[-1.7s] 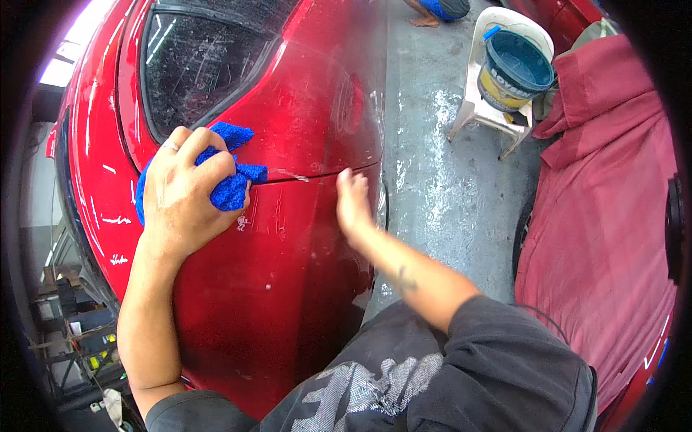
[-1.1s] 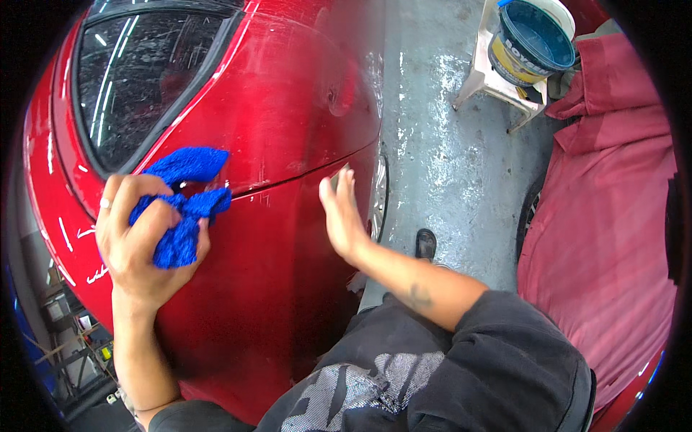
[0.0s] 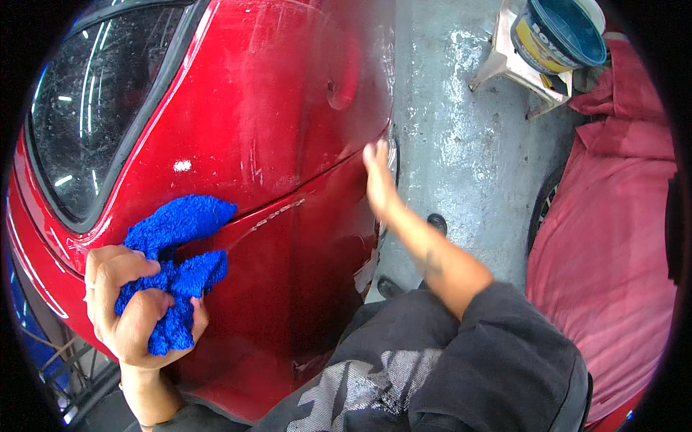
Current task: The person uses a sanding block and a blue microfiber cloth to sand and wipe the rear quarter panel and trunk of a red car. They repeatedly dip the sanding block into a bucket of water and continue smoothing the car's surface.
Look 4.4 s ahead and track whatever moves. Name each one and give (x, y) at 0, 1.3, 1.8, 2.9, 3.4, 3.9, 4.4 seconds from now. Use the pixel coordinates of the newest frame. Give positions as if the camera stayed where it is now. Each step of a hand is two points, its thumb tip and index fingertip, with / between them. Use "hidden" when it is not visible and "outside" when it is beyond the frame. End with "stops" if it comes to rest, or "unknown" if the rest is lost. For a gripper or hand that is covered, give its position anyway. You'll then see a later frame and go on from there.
blue microfiber cloth: (176, 268) (178, 289) (175, 295) (166, 308) (166, 379) (155, 383) (154, 385)
gray folded sandpaper: hidden hidden (315, 301) (299, 320) (291, 375) (299, 374) (270, 367)
left hand: (179, 290)/(156, 306) (176, 287)/(157, 316) (173, 288)/(150, 301) (171, 303)/(142, 304) (159, 375)/(148, 385) (163, 379)/(157, 389) (162, 381)/(155, 389)
right hand: (369, 145)/(381, 141) (340, 180)/(366, 148) (291, 338)/(301, 292) (273, 356)/(283, 318) (284, 402)/(277, 377) (286, 390)/(289, 372) (262, 386)/(252, 363)

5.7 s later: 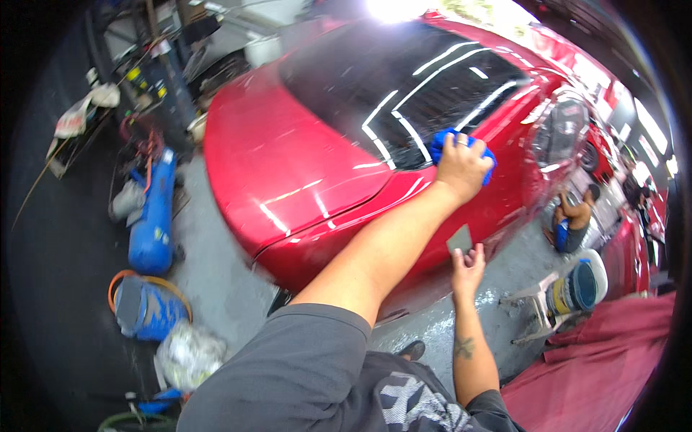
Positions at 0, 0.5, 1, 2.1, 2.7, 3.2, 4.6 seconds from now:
blue microfiber cloth: (460, 151) (393, 246) (388, 254) (433, 269) (481, 300) (457, 297) (547, 249)
gray folded sandpaper: (460, 241) (456, 245) (451, 251) (494, 338) (549, 355) (574, 328) (581, 303)
left hand: (479, 168)/(481, 163) (417, 273)/(417, 268) (411, 281)/(413, 277) (437, 277)/(443, 272) (482, 301)/(482, 294) (466, 306)/(456, 301) (549, 250)/(545, 248)
right hand: (455, 251)/(477, 242) (451, 252)/(466, 247) (445, 255)/(453, 252) (496, 334)/(497, 328) (552, 352)/(552, 352) (579, 323)/(579, 321) (580, 285)/(578, 286)

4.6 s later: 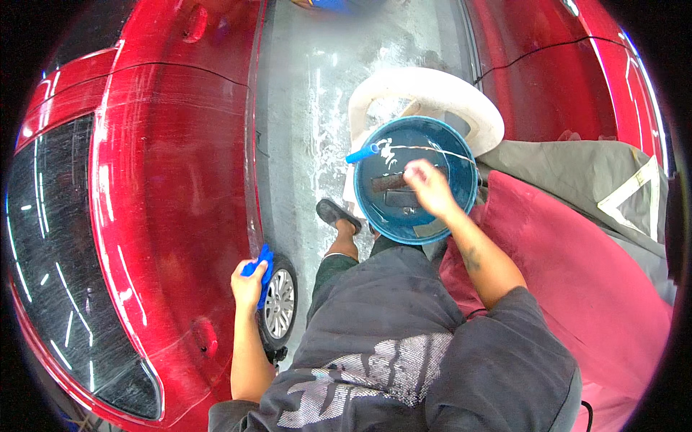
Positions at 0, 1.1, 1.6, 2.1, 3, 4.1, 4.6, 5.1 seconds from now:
blue microfiber cloth: (261, 272) (442, 212) stops
yellow 2000-grit sandpaper sheet: hidden hidden (401, 189) (403, 176) (404, 164) (408, 153) stops
left hand: (264, 264)/(259, 266) (395, 182)/(386, 182) (419, 164)/(424, 183) (404, 165)/(416, 164) (390, 166)/(394, 162) (410, 202)/(417, 189) (404, 192)/(400, 186) (401, 160)/(413, 169)
right hand: (405, 178)/(407, 169) (432, 213)/(432, 201) (425, 223)/(435, 198) (426, 221)/(435, 196) (428, 224)/(435, 198) (426, 225)/(433, 197) (429, 221)/(431, 198) (425, 226)/(433, 199)

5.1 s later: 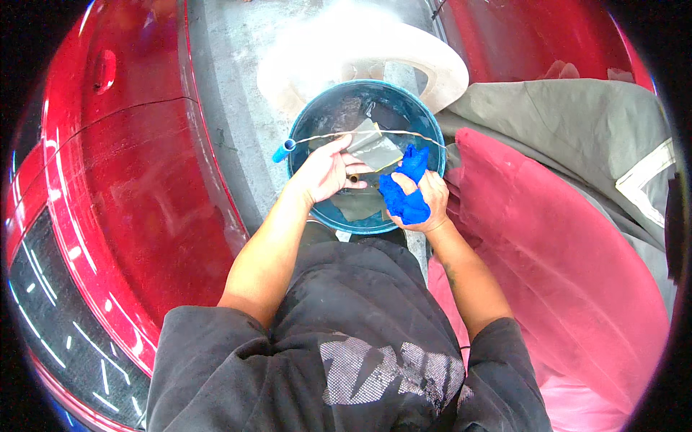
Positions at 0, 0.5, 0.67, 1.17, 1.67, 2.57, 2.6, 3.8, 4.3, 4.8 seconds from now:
blue microfiber cloth: (405, 189) (407, 186) (407, 187) (349, 195) (259, 210) (249, 220) (249, 219) (295, 184) (297, 193) (300, 193)
gray sandpaper with yellow backing: (373, 147) (353, 152) (362, 151) hidden hidden (363, 163) (361, 163) hidden hidden hidden
left hand: (346, 136)/(367, 141) (329, 129)/(357, 128) (349, 146)/(354, 141) (356, 204)/(347, 166) (229, 225)/(236, 196) (217, 232)/(225, 203) (217, 234)/(225, 203) (302, 178)/(268, 154) (302, 180)/(273, 149) (305, 182)/(278, 149)
right hand: (392, 205)/(392, 175) (392, 200)/(393, 172) (393, 200)/(393, 172) (343, 232)/(351, 158) (330, 132)/(346, 118) (356, 145)/(332, 146) (363, 141)/(332, 145) (387, 154)/(393, 154) (378, 148)/(381, 151) (354, 181)/(357, 186)

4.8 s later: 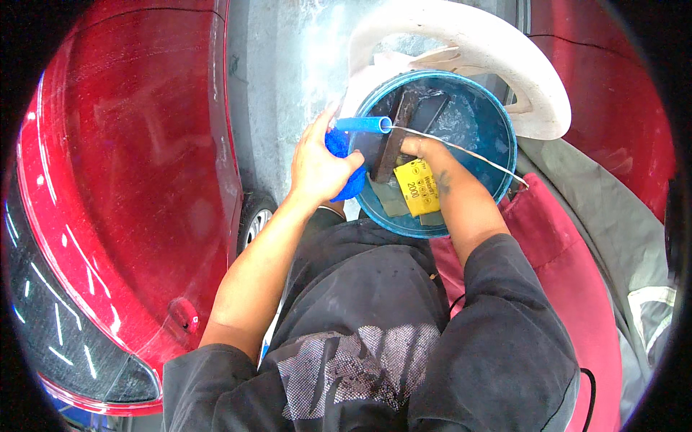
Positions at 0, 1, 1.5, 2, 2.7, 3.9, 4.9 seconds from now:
blue microfiber cloth: (344, 164) (347, 154) (343, 158) (347, 153) (412, 175) (379, 171) (365, 245)
gray sandpaper with yellow backing: hidden (429, 122) (429, 135) (420, 155) (464, 142) (451, 164) (410, 243)
left hand: (355, 153)/(332, 104) (355, 145)/(324, 100) (356, 149)/(320, 102) (360, 144)/(324, 107) (417, 162)/(418, 139) (375, 150)/(389, 146) (357, 223)/(388, 206)
right hand: (383, 158)/(382, 163) (431, 110)/(420, 123) (414, 127)/(408, 137) (419, 156)/(405, 146) (455, 132)/(456, 122) (456, 180)/(474, 151) (395, 256)/(443, 270)

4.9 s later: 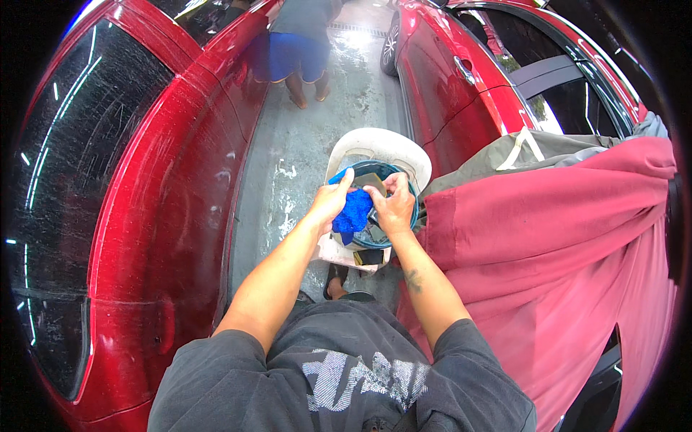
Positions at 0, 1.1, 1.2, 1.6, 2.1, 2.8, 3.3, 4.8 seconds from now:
blue microfiber cloth: (351, 213) (325, 215) (326, 216) (341, 217) (369, 212) (366, 216) (326, 164) hidden
gray sandpaper with yellow backing: (371, 185) (345, 191) (348, 191) (357, 201) (383, 201) (375, 211) (376, 213) (180, 70)
left hand: (350, 172)/(358, 191) (336, 194)/(334, 186) (339, 196)/(337, 186) (354, 205)/(350, 193) (381, 215)/(373, 195) (376, 216)/(360, 216) (318, 149)/(334, 144) unknown
right hand: (367, 187)/(387, 184) (377, 184)/(372, 181) (378, 185)/(375, 182) (375, 181)/(373, 173) (389, 191)/(391, 190) (376, 213)/(379, 207) (374, 206)/(373, 200) (182, 62)/(173, 65)

